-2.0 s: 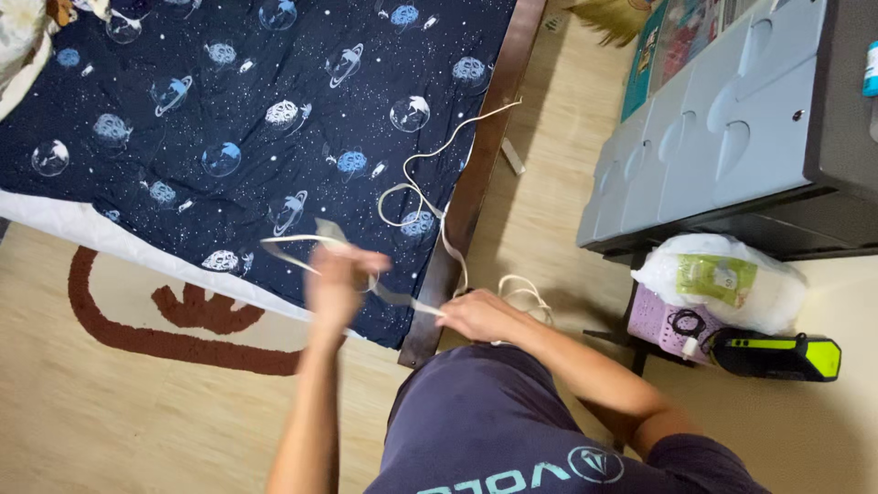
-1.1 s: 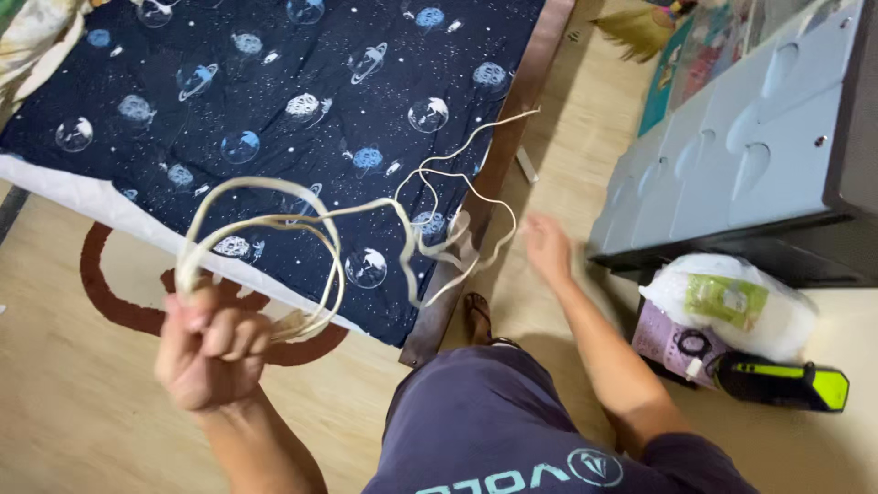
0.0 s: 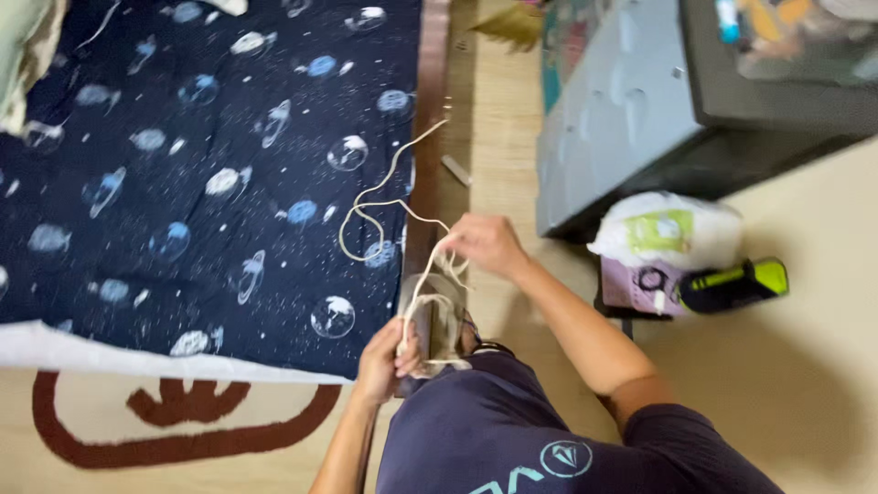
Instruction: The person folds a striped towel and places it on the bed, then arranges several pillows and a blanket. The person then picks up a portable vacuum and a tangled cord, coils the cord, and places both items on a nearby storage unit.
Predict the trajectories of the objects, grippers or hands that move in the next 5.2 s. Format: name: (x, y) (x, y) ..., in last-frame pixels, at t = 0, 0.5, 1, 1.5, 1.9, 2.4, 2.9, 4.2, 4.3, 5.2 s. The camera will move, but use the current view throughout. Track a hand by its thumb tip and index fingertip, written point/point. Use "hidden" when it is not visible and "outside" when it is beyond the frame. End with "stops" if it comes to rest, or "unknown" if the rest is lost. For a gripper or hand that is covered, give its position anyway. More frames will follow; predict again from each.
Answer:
white extension cord with power strip: (428, 295) (315, 262) (424, 338) (309, 287) (372, 314) (252, 284) (403, 332) (427, 333) (419, 325) (366, 301)
left hand: (400, 322)/(413, 340) (248, 271)/(285, 266) (393, 321)/(410, 349) (228, 281)/(252, 285) (370, 305)/(384, 311) (233, 286)/(258, 274) (356, 327)/(372, 357) (435, 333)/(438, 338) (410, 323)/(412, 325) (335, 310)/(338, 291)
right hand: (444, 249)/(448, 246) (430, 316)/(426, 317) (421, 275)/(418, 272) (408, 302)/(414, 312) (399, 329)/(397, 335) (395, 335)/(386, 323) (415, 265)/(417, 270) (432, 275)/(436, 263) (438, 258)/(440, 261) (434, 262)/(433, 261)

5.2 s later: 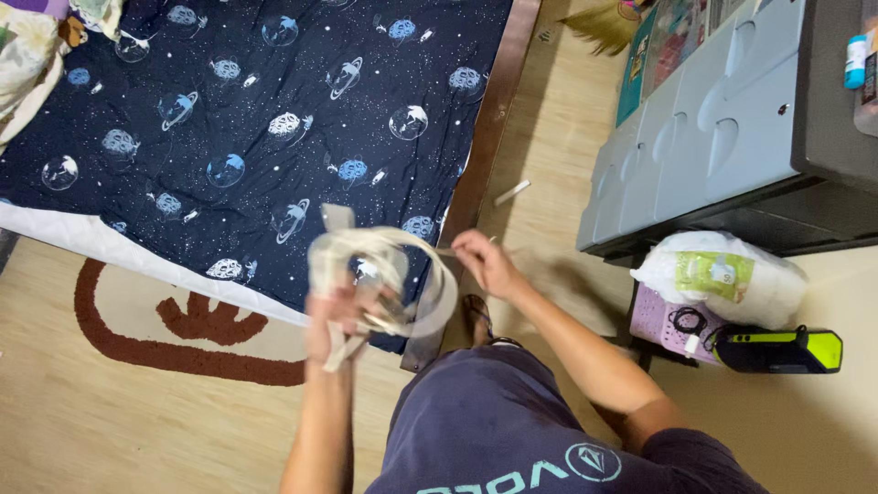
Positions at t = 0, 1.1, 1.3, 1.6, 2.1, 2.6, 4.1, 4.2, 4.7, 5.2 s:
white extension cord with power strip: (377, 281) (373, 227) (341, 235) (479, 315) (331, 213) (462, 319) (578, 191) (573, 185) (558, 182) (570, 185)
white plastic bag with green pack: (722, 279) (722, 279) (722, 279) (722, 279) (722, 279) (722, 279) (722, 279) (722, 279) (732, 147) (804, 132)
left hand: (345, 285)/(352, 267) (358, 227)/(362, 211) (397, 236)/(394, 229) (481, 316)/(482, 321) (357, 225)/(352, 207) (456, 332)/(454, 328) (580, 227)/(587, 200) (575, 218)/(575, 195) (565, 211)/(556, 195) (573, 213)/(575, 195)
right hand: (452, 256)/(451, 255) (487, 274)/(487, 289) (476, 291)/(476, 298) (482, 263)/(483, 266) (467, 306)/(467, 309) (478, 289)/(485, 286) (608, 204)/(591, 201) (599, 196)/(586, 192) (594, 188)/(594, 203) (700, 226)/(692, 210)

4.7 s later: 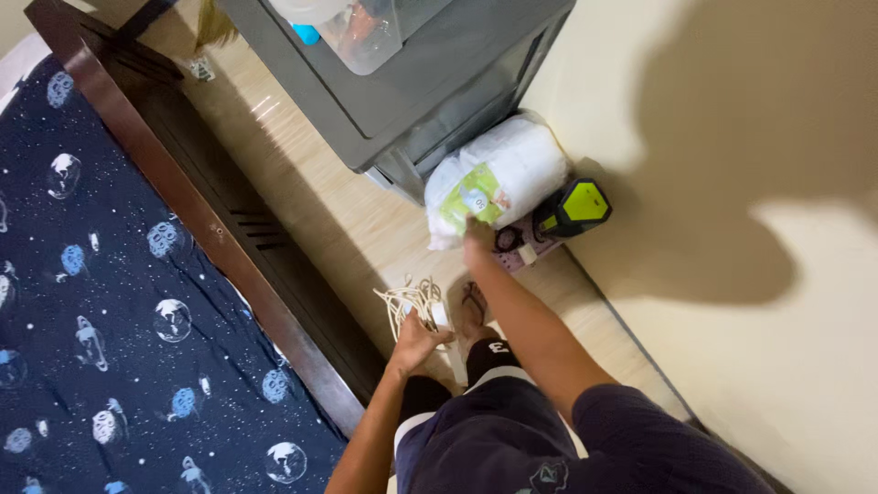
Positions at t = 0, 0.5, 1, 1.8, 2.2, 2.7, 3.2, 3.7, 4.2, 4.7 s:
white extension cord with power strip: (418, 307) (430, 306) (452, 295) (464, 238) (464, 193) (471, 178) (455, 183) (449, 204) (461, 203) (492, 197)
white plastic bag with green pack: (491, 180) (524, 163) (557, 129) (528, 82) (541, 67) (556, 79) (533, 91) (484, 135) (475, 137) (499, 182)
left hand: (451, 335)/(432, 311) (458, 337)/(443, 298) (483, 324)/(469, 288) (495, 248)/(466, 222) (500, 186)/(470, 190) (493, 182)/(472, 184) (482, 181)/(462, 179) (459, 214)/(446, 208) (473, 217)/(473, 210) (435, 294)/(440, 289)
right hand: (463, 209)/(481, 210) (584, 163)/(560, 150) (603, 102)/(612, 89) (574, 76)/(577, 44) (582, 82)/(587, 49) (589, 100)/(603, 68) (565, 110)/(584, 81) (499, 162)/(519, 117) (518, 140)/(557, 95) (545, 172)/(600, 135)

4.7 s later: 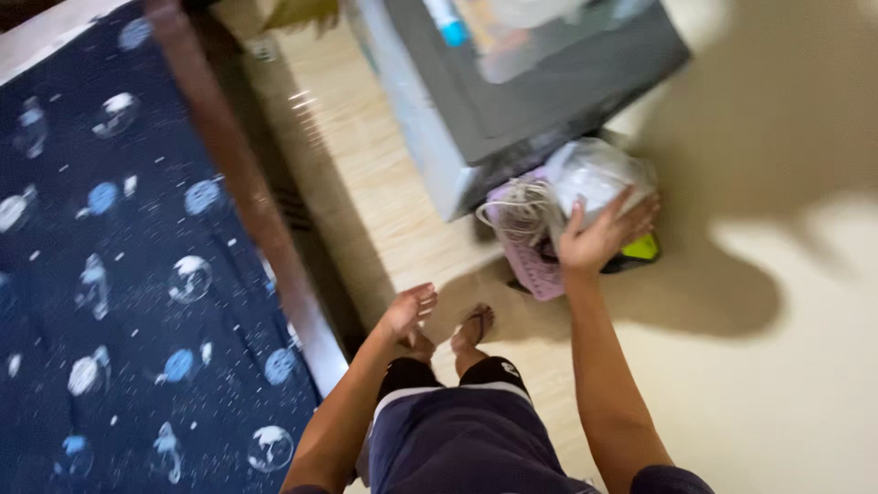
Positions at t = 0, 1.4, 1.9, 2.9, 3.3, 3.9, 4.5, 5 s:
navy space-print bed sheet: (137, 274) outside outside outside outside outside outside outside
left hand: (429, 289)/(432, 286) outside outside outside outside outside outside outside
right hand: (577, 202)/(633, 184) (347, 486)/(333, 481) outside outside outside outside outside outside

